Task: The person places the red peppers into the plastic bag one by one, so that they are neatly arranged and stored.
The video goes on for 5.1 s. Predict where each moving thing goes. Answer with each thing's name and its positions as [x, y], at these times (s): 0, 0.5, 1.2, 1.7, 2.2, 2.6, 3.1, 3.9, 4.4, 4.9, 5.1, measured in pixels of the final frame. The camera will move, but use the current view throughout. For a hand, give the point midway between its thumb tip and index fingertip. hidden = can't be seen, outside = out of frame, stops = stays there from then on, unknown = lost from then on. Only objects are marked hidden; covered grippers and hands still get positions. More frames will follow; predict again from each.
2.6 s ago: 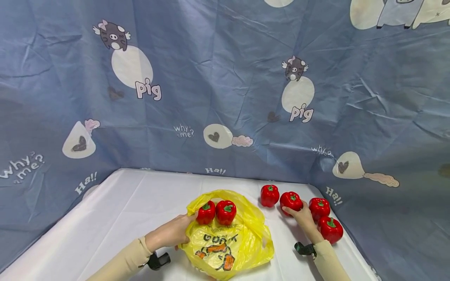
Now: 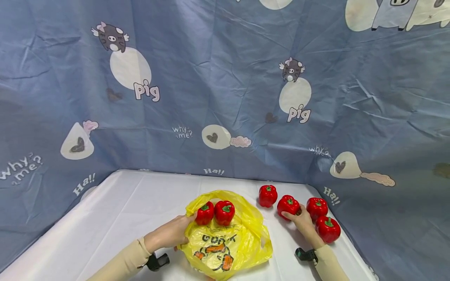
red bell pepper: [288, 207] [285, 209] [284, 211] [279, 209] [271, 208] [264, 207] [254, 209] [242, 222] [244, 222] stops
right hand: [286, 208] [282, 211] [283, 212] [277, 208] [266, 207] [259, 207] [249, 209] [237, 222] [239, 221] stops

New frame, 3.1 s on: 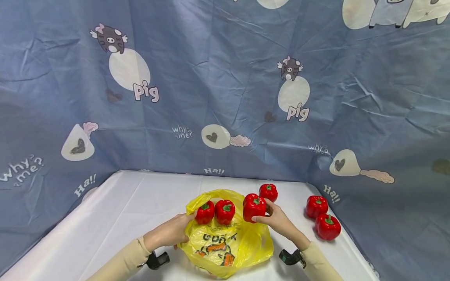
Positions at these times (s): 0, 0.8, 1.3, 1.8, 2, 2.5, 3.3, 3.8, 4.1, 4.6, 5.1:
red bell pepper: [255, 208] [242, 221] [244, 221] [246, 219] stops
right hand: [249, 208] [237, 221] [239, 220] [242, 218] [242, 218] [241, 217] [241, 216] [240, 215] [241, 215] [242, 213] [246, 211]

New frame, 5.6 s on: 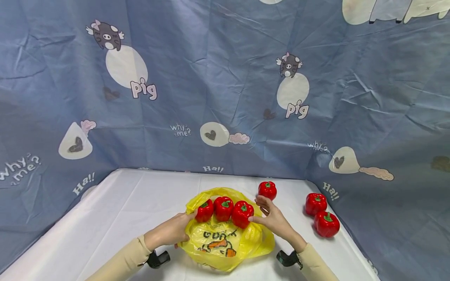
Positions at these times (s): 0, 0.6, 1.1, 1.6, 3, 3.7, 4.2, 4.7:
right hand: [248, 206] [253, 204] [262, 201] [269, 197] [270, 193] [269, 192] stops

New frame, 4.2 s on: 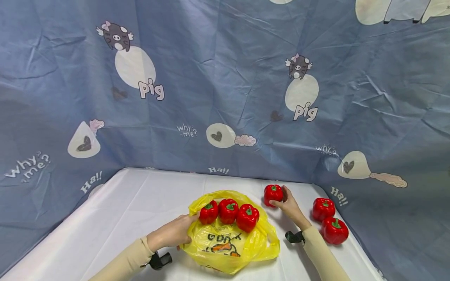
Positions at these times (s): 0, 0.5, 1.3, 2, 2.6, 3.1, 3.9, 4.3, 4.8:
red bell pepper: [274, 195] [273, 197] [275, 200] [275, 200] [271, 194] [264, 193] [239, 204] [225, 215] [213, 224]
right hand: [272, 192] [272, 194] [272, 197] [273, 196] [268, 191] [261, 189] [234, 203] [223, 211] [211, 219]

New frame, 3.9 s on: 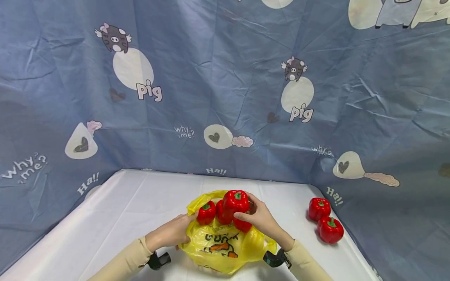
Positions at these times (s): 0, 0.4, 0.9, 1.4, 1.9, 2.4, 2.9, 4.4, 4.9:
red bell pepper: [236, 204] [223, 214] [211, 224] [206, 230] stops
right hand: [232, 203] [220, 211] [208, 219] [204, 227] [202, 229] [202, 230] [206, 231] [230, 227] [248, 220]

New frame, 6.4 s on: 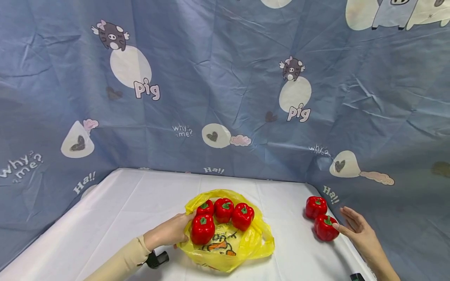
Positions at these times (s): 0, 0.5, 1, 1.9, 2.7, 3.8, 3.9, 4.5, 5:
red bell pepper: [326, 228] [326, 228] [326, 228] [327, 228] [326, 227] [325, 230] [325, 230] [320, 223] [313, 218]
right hand: [334, 215] [333, 214] [332, 217] [327, 222] [326, 225] [326, 230] [325, 229] [320, 222] [314, 217]

